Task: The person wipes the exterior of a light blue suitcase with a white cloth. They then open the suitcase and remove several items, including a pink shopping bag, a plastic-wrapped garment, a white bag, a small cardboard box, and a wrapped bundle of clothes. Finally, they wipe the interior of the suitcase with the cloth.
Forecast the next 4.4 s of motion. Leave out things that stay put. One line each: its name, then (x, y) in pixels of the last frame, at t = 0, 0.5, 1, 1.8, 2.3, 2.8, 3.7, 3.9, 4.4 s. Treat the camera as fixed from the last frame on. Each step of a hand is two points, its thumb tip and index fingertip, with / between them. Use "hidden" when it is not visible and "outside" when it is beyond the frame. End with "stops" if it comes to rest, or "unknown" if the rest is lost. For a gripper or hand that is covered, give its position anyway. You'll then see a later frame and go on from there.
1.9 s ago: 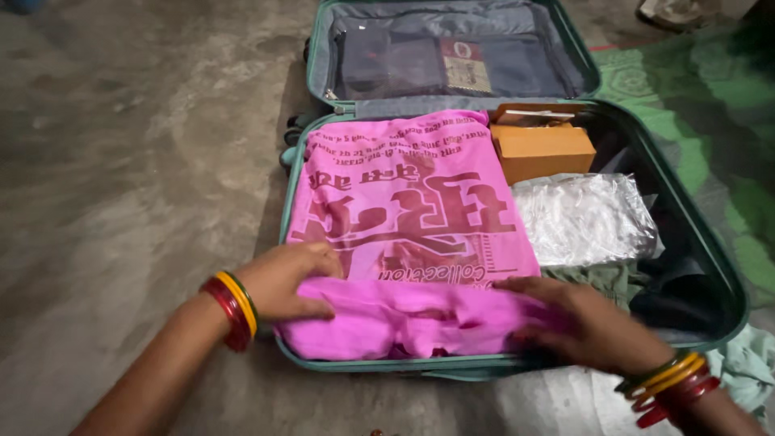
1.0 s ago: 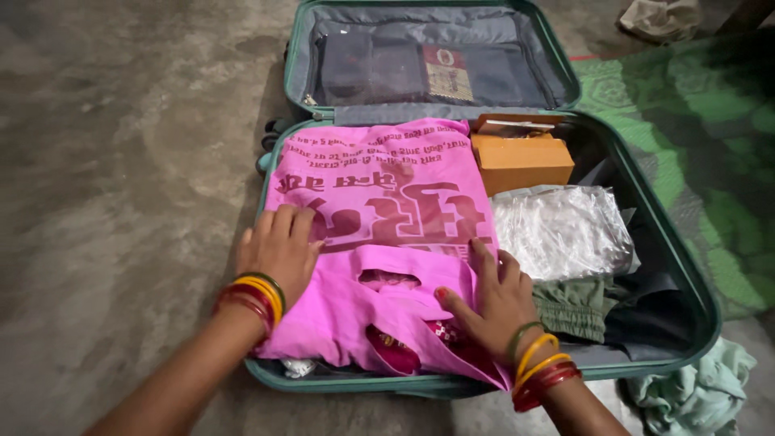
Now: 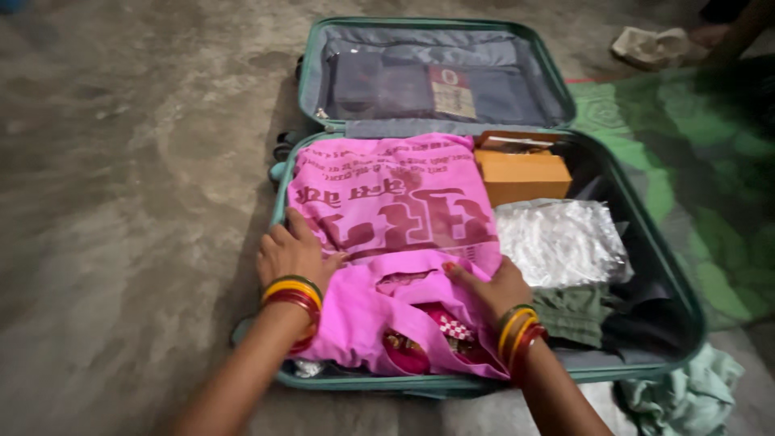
pink printed shopping bag: (394, 248) (391, 264) (373, 236) (390, 249) (389, 249) (137, 264) (175, 388) (173, 385) (149, 393)
left hand: (341, 258)/(285, 211) (331, 259)/(287, 228) (321, 312)/(293, 270) (344, 303)/(282, 238) (309, 246)/(291, 241) outside (59, 406)/(28, 371) (70, 414)/(26, 384) (78, 412)/(22, 376)
right hand: (448, 270)/(470, 270) (447, 254)/(493, 241) (459, 302)/(502, 269) (459, 307)/(495, 296) (440, 261)/(464, 214) (127, 287)/(101, 210) (78, 405)/(86, 347) (90, 421)/(99, 359) (97, 427)/(105, 369)

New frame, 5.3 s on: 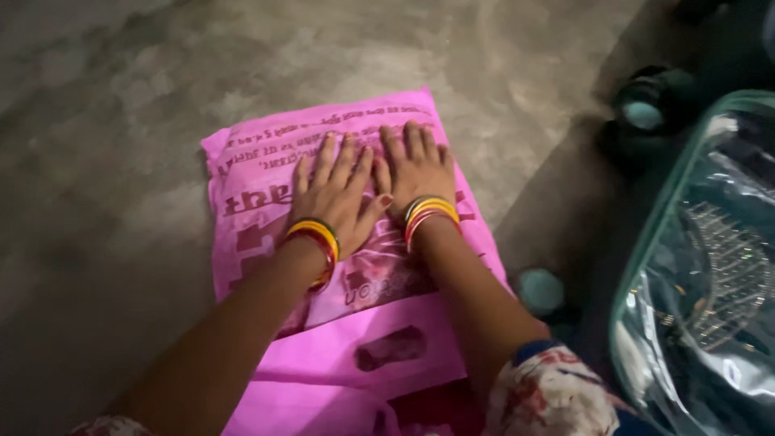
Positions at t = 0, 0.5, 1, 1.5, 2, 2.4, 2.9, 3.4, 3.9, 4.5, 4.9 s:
pink printed shopping bag: (351, 266) (323, 248) (311, 211) stops
teal garment in clear plastic cover: (708, 285) (708, 285) (708, 285) (636, 296) (629, 288) (639, 295) (639, 298) (679, 308) outside (445, 153) (316, 227)
left hand: (383, 197)/(364, 145) (393, 235)/(366, 188) (746, 260)/(664, 177) (696, 314)/(675, 254) (653, 285)/(639, 248) (682, 319)/(660, 276) (640, 246)/(630, 222) outside unknown
right hand: (376, 161)/(387, 121) (431, 292)/(441, 254) outside outside outside outside outside outside outside outside (422, 245)/(452, 193)

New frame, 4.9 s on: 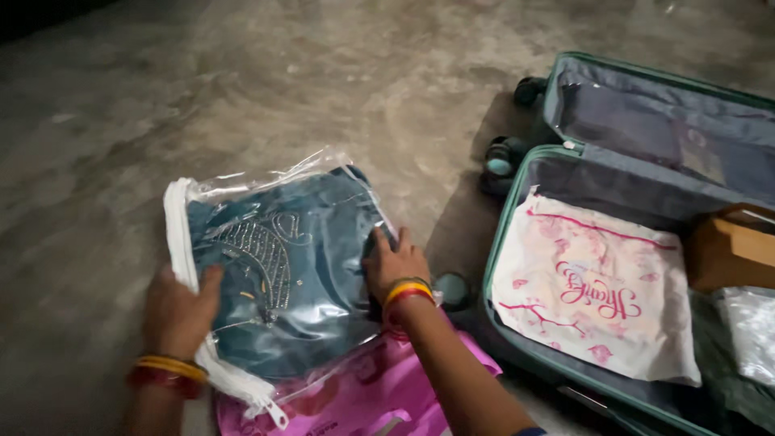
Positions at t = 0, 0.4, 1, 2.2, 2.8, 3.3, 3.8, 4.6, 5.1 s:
teal garment in clear plastic cover: (285, 279) (296, 269) (298, 267) (267, 275) (276, 269) stops
white bag with pink floral print: (596, 288) (596, 288) (596, 288) (596, 288) (593, 289) (597, 281) (597, 284) (592, 289) (693, 237)
left hand: (217, 266)/(175, 273) (279, 267)/(252, 235) (309, 302)/(269, 264) (321, 248)/(283, 230) (558, 361)/(592, 279) (557, 336)/(577, 289) (558, 337)/(574, 294) (567, 355)/(601, 288) (579, 283)/(623, 251)
right hand: (363, 258)/(376, 222) (358, 269)/(377, 230) (352, 302)/(367, 254) (369, 293)/(381, 231) (591, 328)/(641, 284) (591, 351)/(627, 300) (608, 324)/(683, 305) (630, 321)/(634, 327) (720, 263)/(714, 255)

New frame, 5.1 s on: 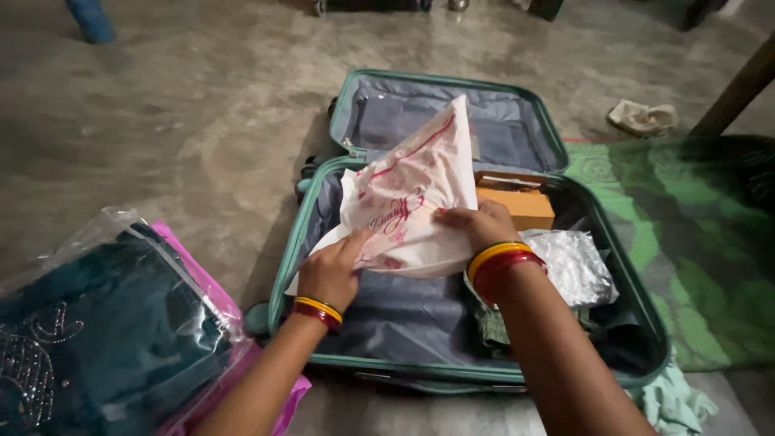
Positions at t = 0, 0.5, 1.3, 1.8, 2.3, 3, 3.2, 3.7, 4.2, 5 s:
white bag with pink floral print: (406, 203) (315, 162) (121, 331) (132, 328) (135, 331) (136, 333) (122, 332) (89, 329) stops
small cardboard box: (517, 203) (517, 203) (517, 203) (517, 203) (517, 203) (517, 203) (517, 203) (517, 203) (517, 203) (487, 207)
left hand: (352, 265)/(369, 228) (204, 221)/(222, 185) (95, 325)/(45, 293) (110, 334)/(67, 299) (132, 323)/(112, 286) (64, 360)/(8, 335) (89, 343)/(37, 318) (325, 329)/(314, 297) (337, 331)/(320, 306) (474, 231)/(454, 184)
right hand: (442, 217)/(442, 211) (354, 182)/(358, 170) (203, 292)/(213, 280) (191, 298)/(208, 296) (189, 320)/(202, 287) (156, 376)/(162, 320) (181, 372)/(169, 316) (429, 317)/(457, 284) (449, 329)/(466, 297) (552, 213)/(567, 195)

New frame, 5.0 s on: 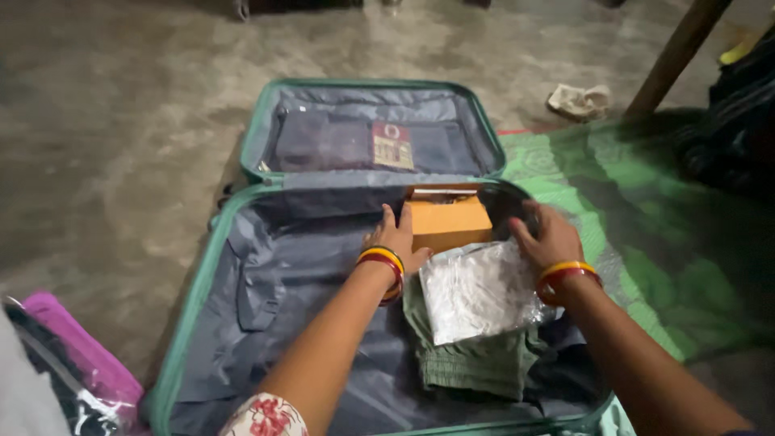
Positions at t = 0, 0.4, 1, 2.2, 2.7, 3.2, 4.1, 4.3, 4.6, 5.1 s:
small cardboard box: (447, 220) (454, 205) (370, 219) (355, 317) (357, 324) (352, 328) (353, 329) (360, 333) (356, 329) (356, 324)
brown dotted garment pack with white hanger: (444, 194) (444, 194) (444, 194) (444, 194) (444, 194) (444, 194) (444, 194) (444, 194) (444, 194) (357, 284)
left hand: (429, 254)/(404, 201) (449, 231)/(419, 198) (357, 251)/(317, 213) (303, 321)/(304, 283) (356, 334)/(300, 273) (348, 337)/(328, 290) (287, 305)/(265, 274) (296, 311)/(297, 270) (296, 313)/(295, 274) (307, 324)/(310, 275)
right hand: (512, 226)/(528, 205) (473, 218)/(503, 181) (394, 253)/(425, 208) (393, 319)/(393, 305) (353, 352)/(370, 303) (355, 344)/(353, 317) (395, 321)/(380, 287) (392, 322)/(387, 282) (388, 322)/(404, 281) (388, 310)/(390, 270)

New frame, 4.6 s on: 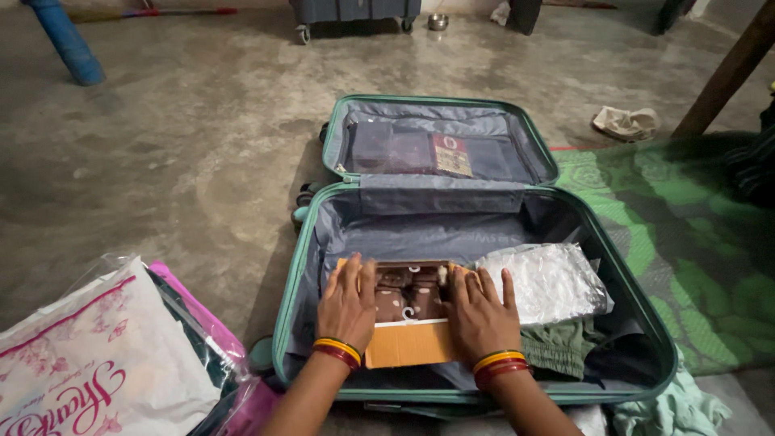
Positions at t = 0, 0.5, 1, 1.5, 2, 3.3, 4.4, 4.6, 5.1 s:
small cardboard box: (409, 315) (407, 312) (408, 315) (407, 320) (407, 320) (406, 332) (403, 322) (401, 319) (404, 313)
brown dotted garment pack with white hanger: (411, 274) (409, 276) (407, 284) (412, 277) (408, 280) (394, 294) (406, 300) stops
left hand: (366, 293)/(368, 258) (371, 306)/(373, 263) (369, 313)/(379, 272) (367, 317)/(363, 272) (370, 320)/(371, 280) (378, 297)/(370, 285) (387, 302)/(384, 286) (389, 304)/(383, 280) (398, 308)/(374, 275)
right hand: (447, 302)/(461, 267) (445, 293)/(447, 258) (435, 290)/(437, 264) (447, 276)/(445, 266) (443, 280)/(438, 269) (423, 292)/(412, 278) (468, 279)/(461, 276) (421, 305)/(424, 298) (418, 300)/(421, 292)

